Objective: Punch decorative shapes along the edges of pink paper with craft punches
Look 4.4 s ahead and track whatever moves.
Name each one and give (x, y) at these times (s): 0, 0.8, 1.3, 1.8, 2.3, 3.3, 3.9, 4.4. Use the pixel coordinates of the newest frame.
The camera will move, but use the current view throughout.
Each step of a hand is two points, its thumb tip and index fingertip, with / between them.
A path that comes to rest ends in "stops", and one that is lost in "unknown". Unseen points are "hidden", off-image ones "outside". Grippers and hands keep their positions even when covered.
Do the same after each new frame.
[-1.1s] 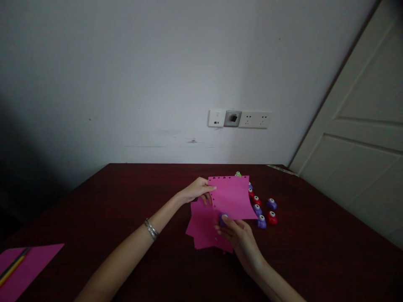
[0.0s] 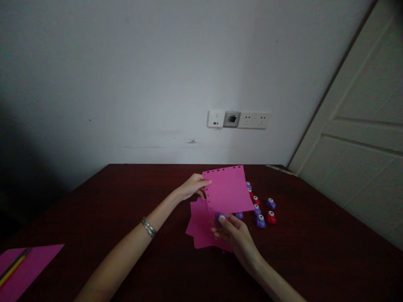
pink sheet with punched edges: (228, 190) (202, 179) (203, 203) (205, 209) (203, 184) (220, 181) (225, 218) (220, 214)
purple craft punch: (220, 220) (228, 213) (242, 186) (227, 180) stops
stack of pink sheets: (203, 227) (203, 227) (203, 227) (203, 227) (203, 227) (203, 227) (203, 227) (198, 259)
left hand: (212, 183)/(212, 187) (190, 179)/(191, 177) (190, 194)/(190, 193) (187, 204)/(189, 202) (185, 189)/(186, 187) (187, 193)/(187, 190) (188, 220)/(188, 208) (187, 222)/(188, 219)
right hand: (220, 218)/(219, 219) (225, 214)/(223, 208) (243, 183)/(240, 185) (225, 180)/(227, 178) (222, 169)/(221, 171) (238, 186)/(238, 189) (243, 223)/(241, 226) (238, 216)/(239, 219)

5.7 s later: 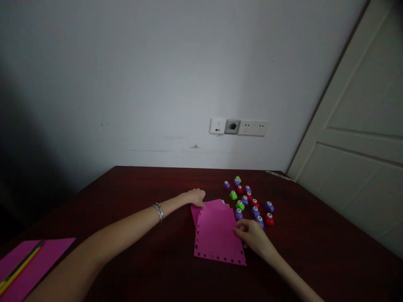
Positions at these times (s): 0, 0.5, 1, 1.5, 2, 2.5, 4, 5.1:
pink sheet with punched edges: (218, 237) (219, 237) (219, 238) (224, 209) (214, 199) (213, 194) (207, 223) (208, 228)
stack of pink sheets: (201, 210) (201, 209) (208, 207) (213, 186) (205, 190) (213, 190) (207, 224) (208, 228)
left hand: (206, 210)/(205, 203) (202, 211)/(200, 205) (204, 210)/(202, 206) (207, 190)/(210, 190) (199, 176)/(205, 176) (202, 190)/(202, 187) (193, 215)/(189, 198) (251, 226)/(248, 197)
right hand: (233, 229)/(234, 232) (233, 230)/(235, 233) (233, 230)/(235, 233) (241, 208)/(245, 212) (228, 197)/(231, 192) unknown

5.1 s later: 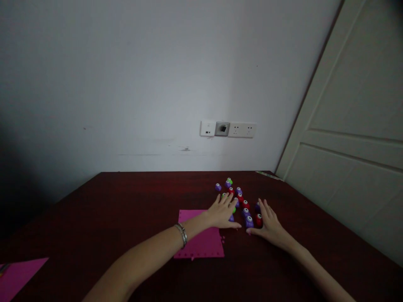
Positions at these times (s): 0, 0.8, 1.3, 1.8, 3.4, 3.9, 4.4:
bunch of colorful craft punches: (241, 206) (221, 187) (207, 177) (207, 177) (206, 181) stops
green craft punch: (229, 180) (228, 178) (228, 178) (227, 177) (221, 180) stops
left hand: (242, 229)/(239, 200) (219, 201)/(221, 185) (207, 187)/(208, 176) (204, 180)/(199, 171) unknown
right hand: (248, 229)/(259, 200) (222, 199)/(226, 178) (207, 188)/(212, 171) (226, 173)/(231, 169) unknown

